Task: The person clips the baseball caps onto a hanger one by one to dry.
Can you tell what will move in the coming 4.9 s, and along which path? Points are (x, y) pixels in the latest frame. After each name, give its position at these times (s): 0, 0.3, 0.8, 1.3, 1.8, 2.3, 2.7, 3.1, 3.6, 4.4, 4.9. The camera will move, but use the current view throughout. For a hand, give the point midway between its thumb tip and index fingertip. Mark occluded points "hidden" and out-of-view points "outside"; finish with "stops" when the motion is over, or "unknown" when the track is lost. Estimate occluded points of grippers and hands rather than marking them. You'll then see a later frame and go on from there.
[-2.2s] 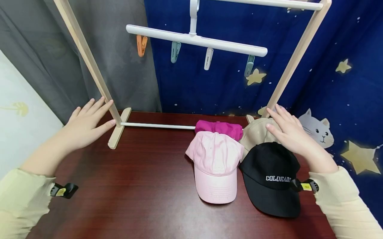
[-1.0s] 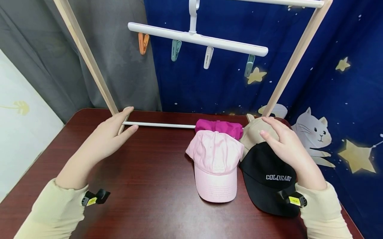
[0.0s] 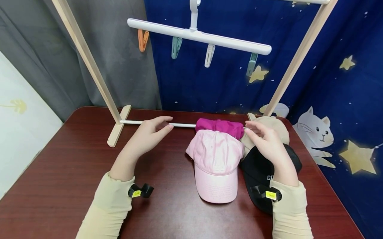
left hand: (169, 122) (177, 122) (186, 124) (189, 131) (191, 140) (192, 148) (194, 149) (194, 150) (195, 148) (192, 142) (191, 140)
right hand: (243, 126) (238, 127) (232, 130) (233, 138) (231, 144) (229, 148) (228, 149) (227, 150) (229, 147) (231, 143) (232, 140)

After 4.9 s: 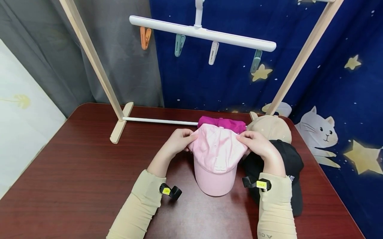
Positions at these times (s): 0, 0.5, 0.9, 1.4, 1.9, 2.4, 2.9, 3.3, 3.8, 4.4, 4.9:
light pink baseball cap: (217, 157) (215, 153) (214, 149) (212, 146) (210, 141) (210, 134) (208, 125) (205, 119) (196, 112) (188, 105) (182, 102)
left hand: (194, 139) (192, 134) (190, 131) (187, 127) (185, 122) (184, 115) (181, 107) (177, 101) (167, 95) (158, 87) (153, 83)
right hand: (234, 139) (234, 134) (234, 131) (234, 126) (233, 123) (233, 116) (231, 108) (226, 101) (218, 93) (208, 85) (202, 83)

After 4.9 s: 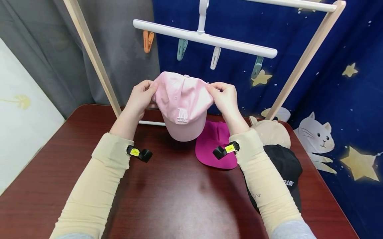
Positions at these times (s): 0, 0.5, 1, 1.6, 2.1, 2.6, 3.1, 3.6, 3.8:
light pink baseball cap: (183, 105) (179, 104) (178, 103) (176, 102) stops
left hand: (155, 86) (151, 83) (150, 81) (147, 80) stops
right hand: (204, 86) (201, 86) (199, 86) (197, 86) (195, 84) (192, 75) (186, 61) (184, 49) (184, 48)

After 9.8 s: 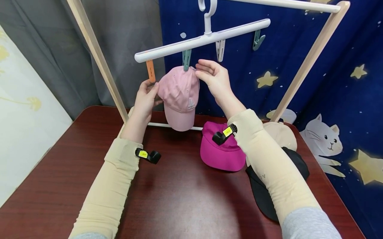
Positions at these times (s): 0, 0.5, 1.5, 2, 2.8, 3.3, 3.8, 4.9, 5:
left hand: (153, 80) (149, 83) (165, 102) (191, 125) (197, 136) (200, 140) stops
right hand: (194, 67) (204, 75) (236, 112) (242, 129) (239, 144) (237, 150) (237, 148) (234, 147) (236, 144)

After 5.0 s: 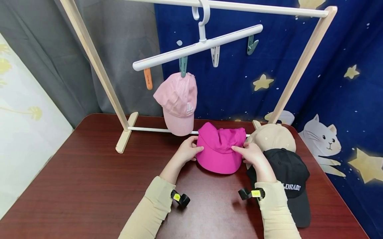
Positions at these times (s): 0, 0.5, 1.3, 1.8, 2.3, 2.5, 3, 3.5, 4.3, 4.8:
magenta baseball cap: (220, 148) (220, 143) (220, 137) (219, 131) (220, 122) (221, 120) (221, 113) (219, 108) (218, 103) (217, 100)
left hand: (199, 143) (197, 138) (198, 135) (195, 130) (195, 121) (196, 118) (195, 110) (194, 106) (193, 103) (193, 101)
right hand: (234, 146) (236, 142) (238, 136) (238, 129) (240, 120) (242, 117) (241, 111) (240, 105) (238, 101) (238, 96)

